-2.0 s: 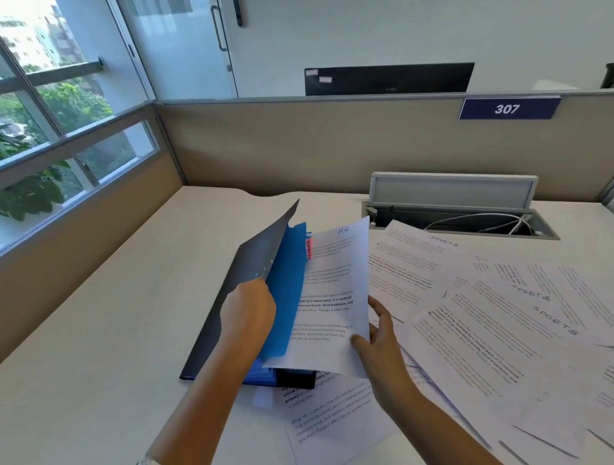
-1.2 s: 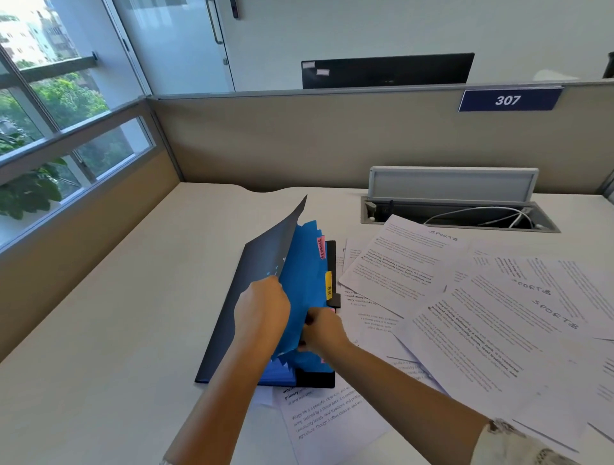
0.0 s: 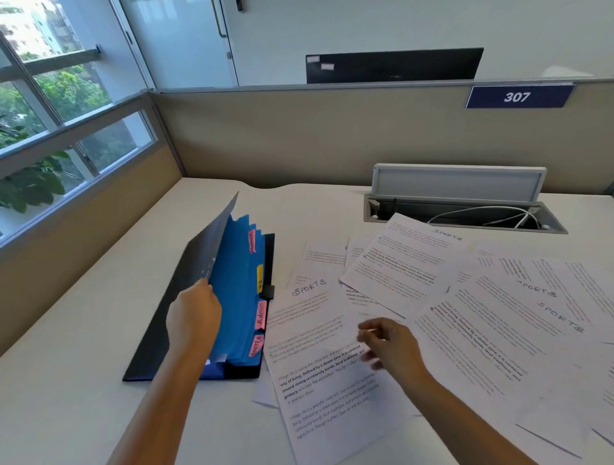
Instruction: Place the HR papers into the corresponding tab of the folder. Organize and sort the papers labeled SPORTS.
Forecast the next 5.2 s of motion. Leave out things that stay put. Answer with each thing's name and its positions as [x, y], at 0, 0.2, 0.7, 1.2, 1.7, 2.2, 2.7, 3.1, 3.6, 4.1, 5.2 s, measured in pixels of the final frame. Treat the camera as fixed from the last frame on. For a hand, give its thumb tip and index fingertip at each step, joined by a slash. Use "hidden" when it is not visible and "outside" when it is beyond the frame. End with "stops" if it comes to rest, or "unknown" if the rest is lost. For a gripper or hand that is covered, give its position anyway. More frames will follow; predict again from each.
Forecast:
black expanding folder with blue dividers: [206, 302] [194, 306] [196, 311] stops
printed sheet labeled SPORTS: [326, 364] [326, 364] [326, 364] [325, 369] [344, 361] [365, 315] [373, 331] [347, 341] [352, 340] [352, 341] hidden
printed sheet labeled SPORTS: [494, 340] [494, 340] [494, 340] [494, 340] [494, 340] [494, 340] [494, 340] [494, 340] [494, 340] [473, 332] [359, 338]
left hand: [206, 288]/[208, 296] [230, 309]/[226, 320] [286, 359]/[272, 335] [289, 361]/[276, 343] [279, 370]/[278, 345] [319, 318]/[315, 309] [317, 320]/[322, 320] [301, 318]/[308, 327] [307, 333]/[314, 333] [308, 332]/[316, 333] [311, 334]/[313, 326]
right hand: [363, 334]/[360, 332] [379, 348]/[386, 346] [382, 355]/[390, 355] [362, 348]/[372, 352] [395, 348]/[391, 336] [411, 319]/[411, 313] [417, 350]/[413, 319] [424, 366]/[461, 330] [447, 372]/[456, 334] [469, 348]/[460, 359] [403, 360]/[423, 325]

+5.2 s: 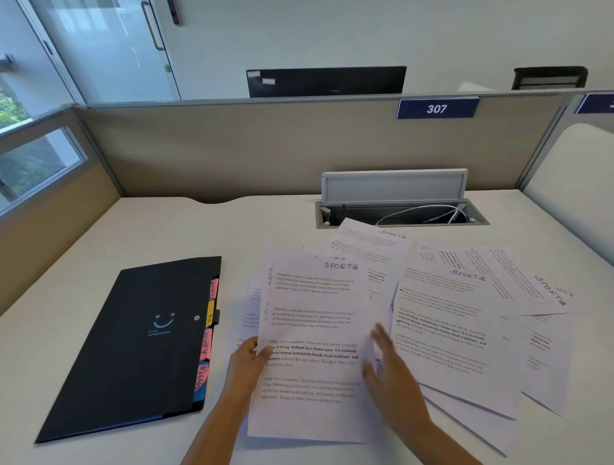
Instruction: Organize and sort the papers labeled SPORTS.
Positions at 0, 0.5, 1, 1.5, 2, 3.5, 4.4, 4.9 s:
printed sheet labeled SPORTS: [315, 343] [341, 273] [339, 287] [326, 316] [332, 341] [333, 343] hidden hidden
printed sheet labeled SPORTS: [453, 331] [453, 331] [453, 331] [453, 331] [453, 331] [470, 288] [341, 342] [338, 339]
left hand: [271, 347]/[273, 339] [281, 301]/[286, 295] [287, 315]/[287, 302] [279, 332]/[287, 327] [282, 351]/[294, 347] [282, 351]/[295, 348] [283, 348]/[294, 356] [286, 352]/[293, 348]
right hand: [361, 358]/[376, 322] [391, 310]/[388, 296] [382, 331]/[379, 309] [403, 338]/[404, 327] [463, 343]/[500, 336] [514, 328]/[530, 311] [383, 353]/[382, 339] [389, 346]/[392, 329]

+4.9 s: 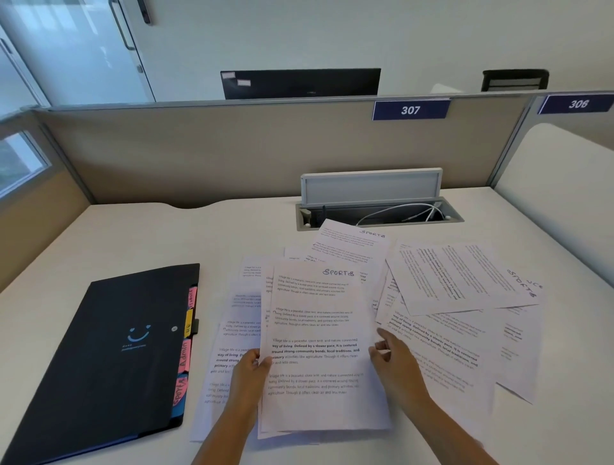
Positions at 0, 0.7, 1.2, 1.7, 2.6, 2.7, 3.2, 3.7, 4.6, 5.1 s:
printed sheet labeled SPORTS: [319, 343] [335, 290] [344, 282] [322, 292] [301, 335] [301, 336] [303, 336] [304, 336] hidden hidden
printed sheet labeled SPORTS: [347, 253] [347, 253] [347, 253] [347, 253] [347, 253] [347, 253] [343, 256] [368, 221] [302, 337] [305, 338]
left hand: [268, 359]/[275, 355] [288, 318]/[278, 295] [281, 302]/[287, 286] [262, 327]/[273, 326] [250, 349]/[262, 345] [251, 349]/[261, 346] [252, 348]/[260, 344] [252, 348]/[261, 344] [250, 346]/[262, 367] [254, 351]/[265, 349]
right hand: [371, 347]/[374, 330] [388, 300]/[390, 288] [386, 301]/[389, 286] [372, 335]/[372, 333] [360, 310]/[361, 321] [360, 311]/[361, 322] [358, 305]/[363, 312] [419, 266]/[418, 262] [365, 381]/[357, 382] [381, 372]/[373, 382]

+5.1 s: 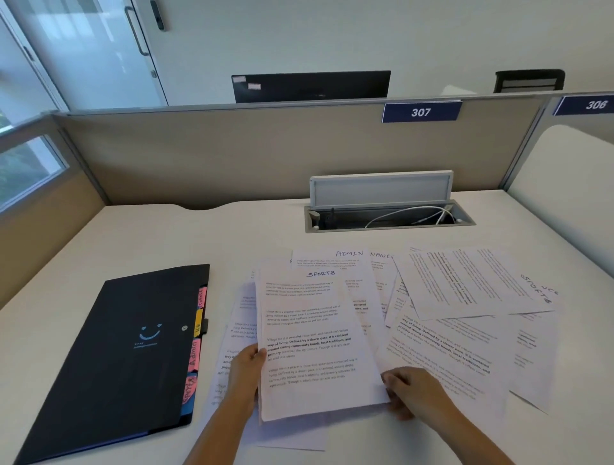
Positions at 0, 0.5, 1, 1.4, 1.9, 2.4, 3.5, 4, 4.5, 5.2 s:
printed sheet labeled SPORTS: [314, 340] [338, 309] [350, 283] [349, 305] [334, 308] [338, 337] stops
printed sheet labeled SPORTS: [468, 282] [468, 282] [468, 282] [468, 282] [468, 282] [468, 282] [468, 282] [468, 282] [460, 278] [443, 287]
left hand: [262, 351]/[273, 350] [278, 324]/[290, 318] [296, 312]/[297, 298] [299, 325]/[299, 315] [282, 333]/[290, 333] [288, 353]/[294, 359] stops
right hand: [390, 377]/[381, 386] [402, 322]/[385, 324] [389, 323]/[399, 294] [391, 341]/[389, 320] [389, 339]/[391, 321] [409, 337]/[402, 327] [406, 332]/[420, 323] [401, 311]/[439, 287] [432, 320]/[435, 297] [420, 319]/[406, 306]

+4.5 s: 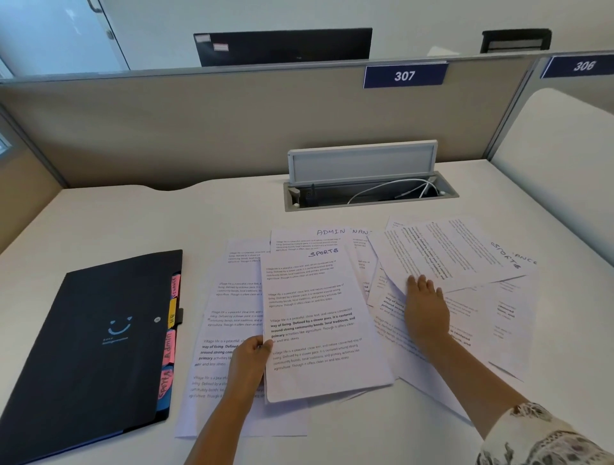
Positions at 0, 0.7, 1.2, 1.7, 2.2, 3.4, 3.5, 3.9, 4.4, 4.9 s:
printed sheet labeled SPORTS: [443, 255] [426, 268] [311, 329] [316, 336] [347, 299] [340, 284] [334, 283] [328, 308] [329, 315] [329, 267]
left hand: [268, 340]/[275, 346] [268, 340]/[276, 345] [260, 341]/[268, 358] [267, 341]/[275, 338] [284, 317]/[294, 312] [284, 336]/[296, 323] [284, 338]/[293, 322] [279, 341]/[280, 326] [281, 340]/[279, 312] [273, 321]/[276, 303]
right hand: [415, 296]/[417, 274] [402, 298]/[388, 286] [382, 370]/[346, 353] [387, 338]/[383, 321] [384, 313]/[384, 290] [382, 344]/[368, 328] [382, 346]/[369, 328] [378, 363]/[362, 343] [381, 355]/[367, 330] [377, 329]/[370, 305]

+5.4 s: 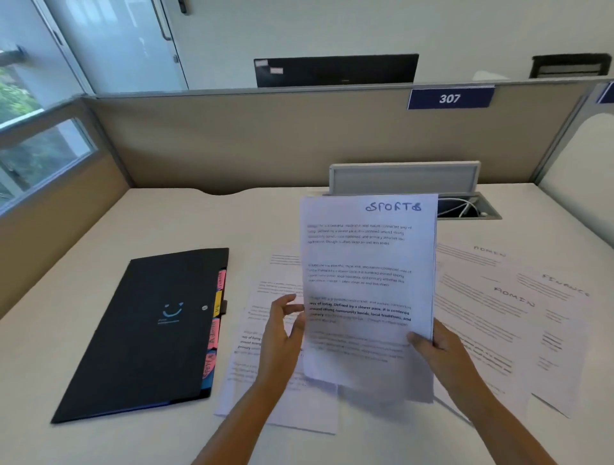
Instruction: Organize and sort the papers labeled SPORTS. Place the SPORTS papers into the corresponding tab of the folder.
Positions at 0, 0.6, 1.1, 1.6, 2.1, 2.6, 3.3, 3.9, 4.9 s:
black expanding folder with blue dividers: [152, 331] [152, 331] [150, 333] [164, 321] [199, 292] [252, 289] [262, 292] [272, 295] [274, 293]
printed sheet labeled SPORTS: [368, 295] [373, 331] [373, 333] [373, 333] [367, 309] [385, 283] [396, 286] [385, 280] [374, 306]
left hand: [302, 312]/[298, 296] [210, 345]/[192, 320] [201, 346]/[191, 324] [165, 302]/[162, 310] [148, 270]/[148, 290] [207, 262]/[203, 284] [230, 259]/[229, 281] [241, 266]/[239, 284] [259, 270]/[259, 290]
right hand: [407, 332]/[399, 316] [403, 361]/[400, 341] [405, 359]/[405, 342] [406, 361]/[404, 342] [397, 343]/[395, 318] [413, 329]/[413, 301] [428, 330]/[428, 302] [424, 320]/[417, 292] [406, 340]/[407, 314]

